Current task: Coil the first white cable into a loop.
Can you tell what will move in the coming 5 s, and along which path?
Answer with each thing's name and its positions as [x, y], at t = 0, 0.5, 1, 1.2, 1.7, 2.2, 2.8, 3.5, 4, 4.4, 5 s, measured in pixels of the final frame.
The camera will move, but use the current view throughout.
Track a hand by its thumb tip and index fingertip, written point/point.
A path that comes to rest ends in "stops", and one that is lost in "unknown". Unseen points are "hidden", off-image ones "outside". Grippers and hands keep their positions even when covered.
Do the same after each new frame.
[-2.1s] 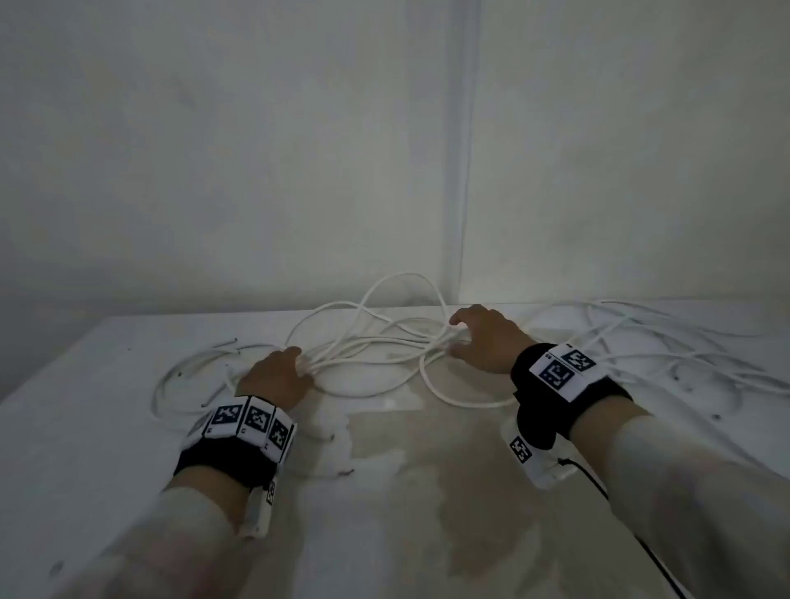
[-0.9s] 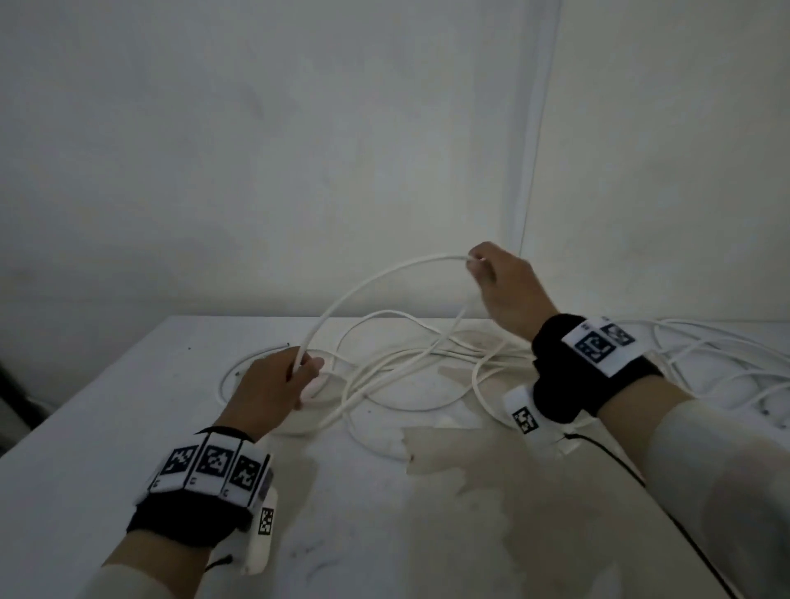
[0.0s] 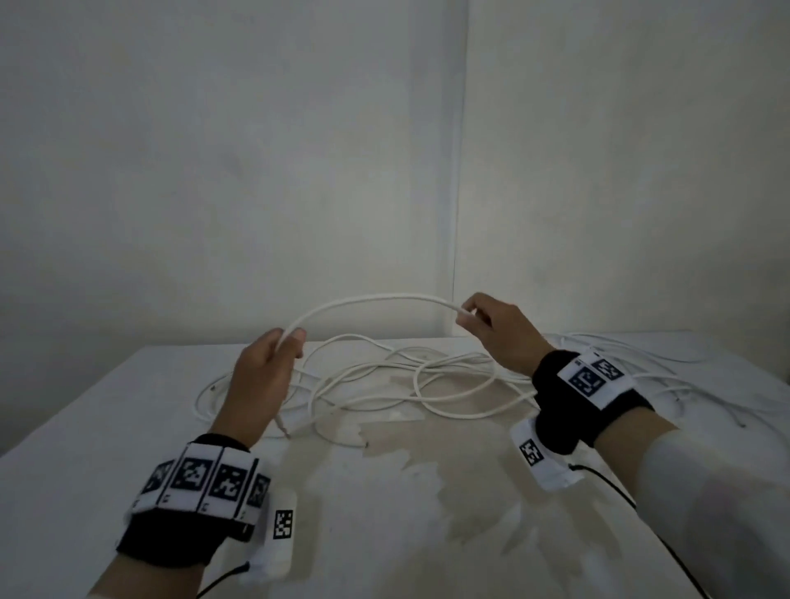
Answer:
white cable: [383, 296] [368, 292] [375, 338] [395, 370] [405, 371] [395, 358] [404, 356] [398, 361] [405, 356] [412, 356] [416, 366]
left hand: [296, 328]/[296, 357] [295, 315]/[321, 318] [353, 329]/[371, 326] [382, 349]/[391, 372] [407, 347]/[417, 365] [373, 325]/[394, 340] [375, 332]/[384, 337] [377, 336]/[358, 350] [376, 332]/[382, 340] [354, 357]/[377, 360] [401, 370]/[400, 366]
right hand: [455, 313]/[463, 319] [467, 357]/[478, 373] [437, 411]/[426, 406] [405, 380]/[407, 384] [422, 329]/[410, 334] [424, 320]/[411, 344] [418, 316]/[420, 339] [420, 322]/[419, 336] [421, 318]/[409, 337] [435, 319]/[426, 334] [428, 328]/[426, 341]

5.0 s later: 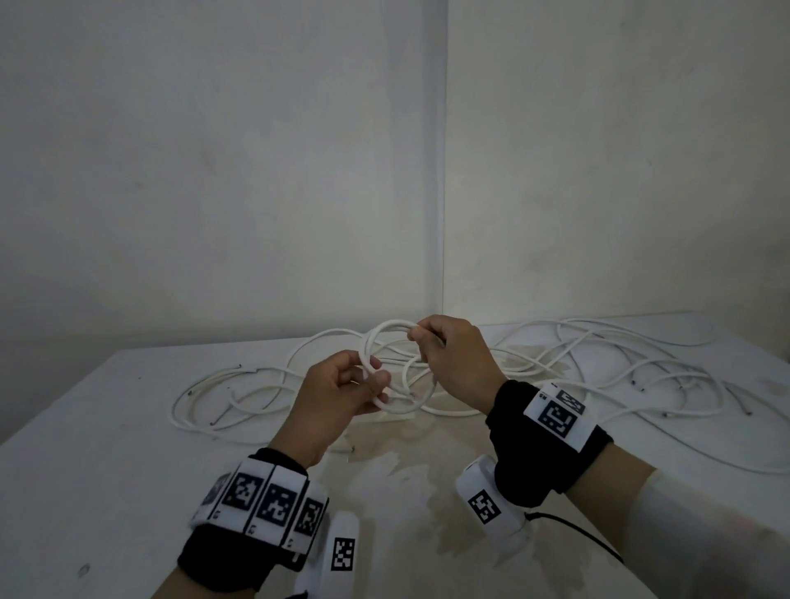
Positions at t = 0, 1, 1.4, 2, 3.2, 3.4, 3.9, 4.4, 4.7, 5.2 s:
white cable: [399, 366] [392, 347] [342, 334] [349, 324] [389, 353] [396, 356] [404, 357] [400, 363] [396, 351] [401, 349]
left hand: [383, 371]/[381, 367] [352, 325]/[368, 348] [299, 314]/[312, 335] [327, 299]/[342, 320] [357, 310]/[385, 337] [357, 315]/[385, 341] [366, 325]/[384, 335] [361, 323]/[384, 341] [352, 318]/[379, 329] [360, 320]/[375, 335]
right hand: [412, 323]/[410, 338] [421, 318]/[412, 333] [478, 340]/[478, 345] [378, 365]/[380, 376] [407, 302]/[408, 339] [407, 302]/[415, 330] [408, 302]/[418, 329] [426, 295]/[419, 309] [423, 305]/[410, 332] [418, 316]/[418, 338]

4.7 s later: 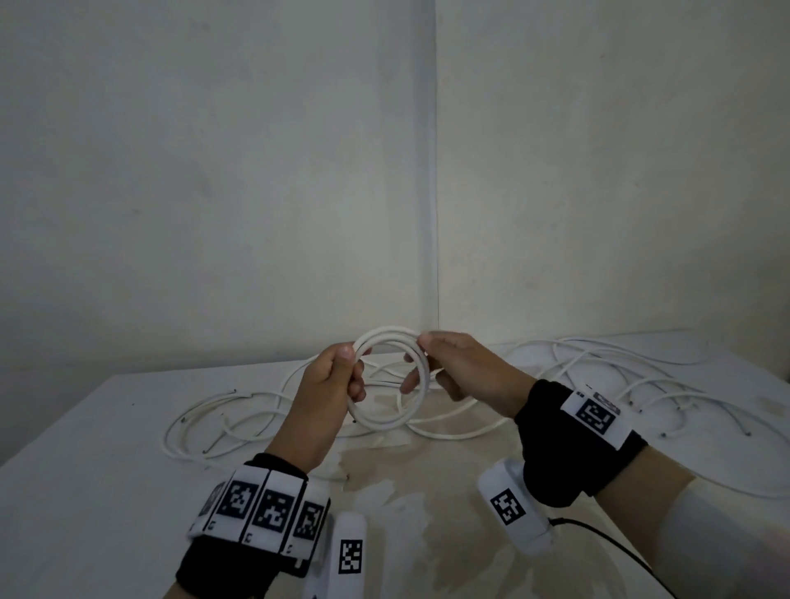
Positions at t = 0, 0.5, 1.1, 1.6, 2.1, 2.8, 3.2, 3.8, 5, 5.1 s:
white cable: [390, 378] [395, 375] [395, 371] [324, 347] [307, 353] [311, 326] [337, 352] [413, 417] [369, 390] [375, 397]
left hand: [346, 345]/[373, 356] [354, 347]/[370, 362] [353, 345]/[373, 359] [275, 327]/[294, 336] [262, 338]/[281, 344] [267, 320]/[286, 323] [310, 332]/[329, 338] [386, 371]/[394, 401] [342, 344]/[354, 366] [354, 352]/[364, 375]
right hand: [416, 331]/[404, 358] [412, 342]/[412, 364] [409, 339]/[402, 354] [480, 369]/[468, 366] [452, 362]/[452, 357] [441, 356]/[430, 359] [377, 419]/[394, 432] [386, 387]/[402, 377] [426, 330]/[431, 320] [416, 334]/[408, 304]

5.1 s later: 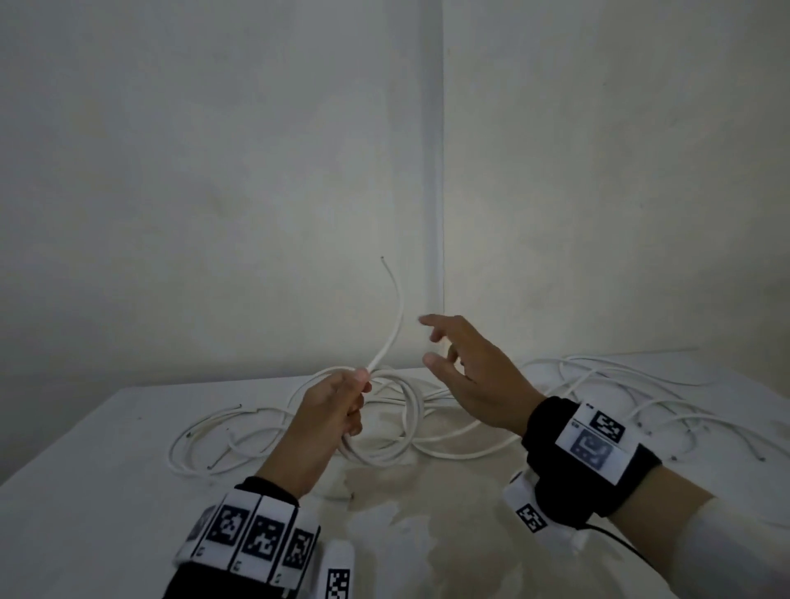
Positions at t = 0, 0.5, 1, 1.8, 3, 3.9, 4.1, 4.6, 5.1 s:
white cable: [381, 415] [390, 405] [393, 396] [406, 389] [414, 397] [398, 391] [403, 394] [412, 398] [414, 414]
left hand: [361, 369]/[371, 393] [365, 357]/[381, 381] [361, 351]/[379, 375] [371, 359]/[379, 383] [382, 373]/[395, 351] [373, 344]/[374, 356] [378, 356]/[380, 370] [390, 356]/[396, 378] [412, 379]/[407, 360]
right hand: [423, 352]/[414, 322] [420, 355]/[410, 357] [403, 381]/[396, 371] [413, 385]/[403, 362] [424, 360]/[430, 381] [418, 367]/[402, 362] [422, 365]/[402, 358] [415, 367]/[404, 335] [423, 380]/[414, 392]

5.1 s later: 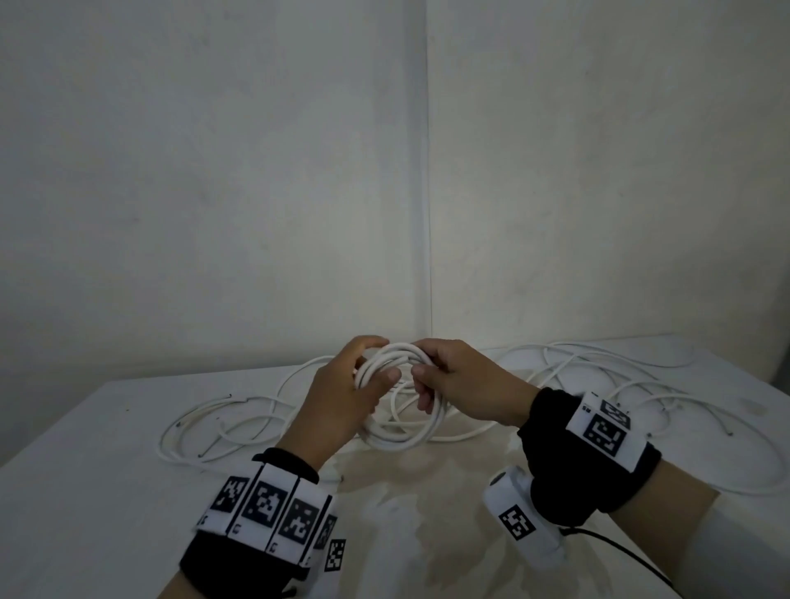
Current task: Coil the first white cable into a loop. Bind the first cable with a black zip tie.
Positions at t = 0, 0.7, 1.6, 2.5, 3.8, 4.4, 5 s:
white cable: [400, 395] [390, 377] [425, 391] [423, 395] [548, 465] [612, 518] [592, 498]
black zip tie: hidden hidden hidden hidden hidden outside [756, 554]
left hand: [398, 362]/[393, 344] [369, 345]/[372, 327] [407, 375]/[411, 376] [414, 377]/[401, 364] [526, 398]/[542, 418] [580, 441]/[613, 444] [563, 430]/[593, 429]
right hand: [409, 363]/[400, 374] [413, 373]/[419, 341] [444, 361]/[425, 349] [445, 382]/[433, 376] [552, 419]/[537, 420] [765, 535]/[753, 513] [705, 512]/[704, 509]

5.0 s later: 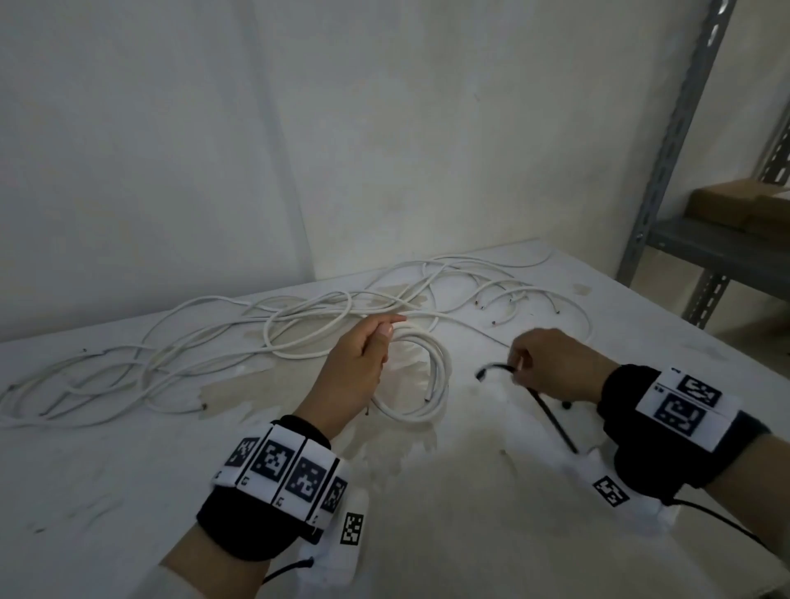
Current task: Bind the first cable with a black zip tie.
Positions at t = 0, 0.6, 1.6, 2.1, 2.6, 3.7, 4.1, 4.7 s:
white cable: [407, 374] [337, 337] [275, 359] [267, 367] [261, 368] [261, 363] stops
black zip tie: [533, 393] [354, 343] [237, 313] [242, 324] [232, 328] [225, 318] [230, 320] [221, 323]
left hand: [384, 320]/[408, 316] [310, 294]/[320, 280] [249, 305]/[261, 311] [235, 308]/[259, 304] [225, 308]/[254, 305] [230, 311]/[254, 302] [227, 308]/[251, 299] [216, 302]/[245, 298]
right hand: [510, 372]/[509, 369] [356, 342]/[375, 318] [254, 336]/[254, 347] [249, 317]/[256, 344] [240, 323]/[250, 348] [243, 314]/[253, 341] [238, 309]/[243, 331] [236, 316]/[242, 337]

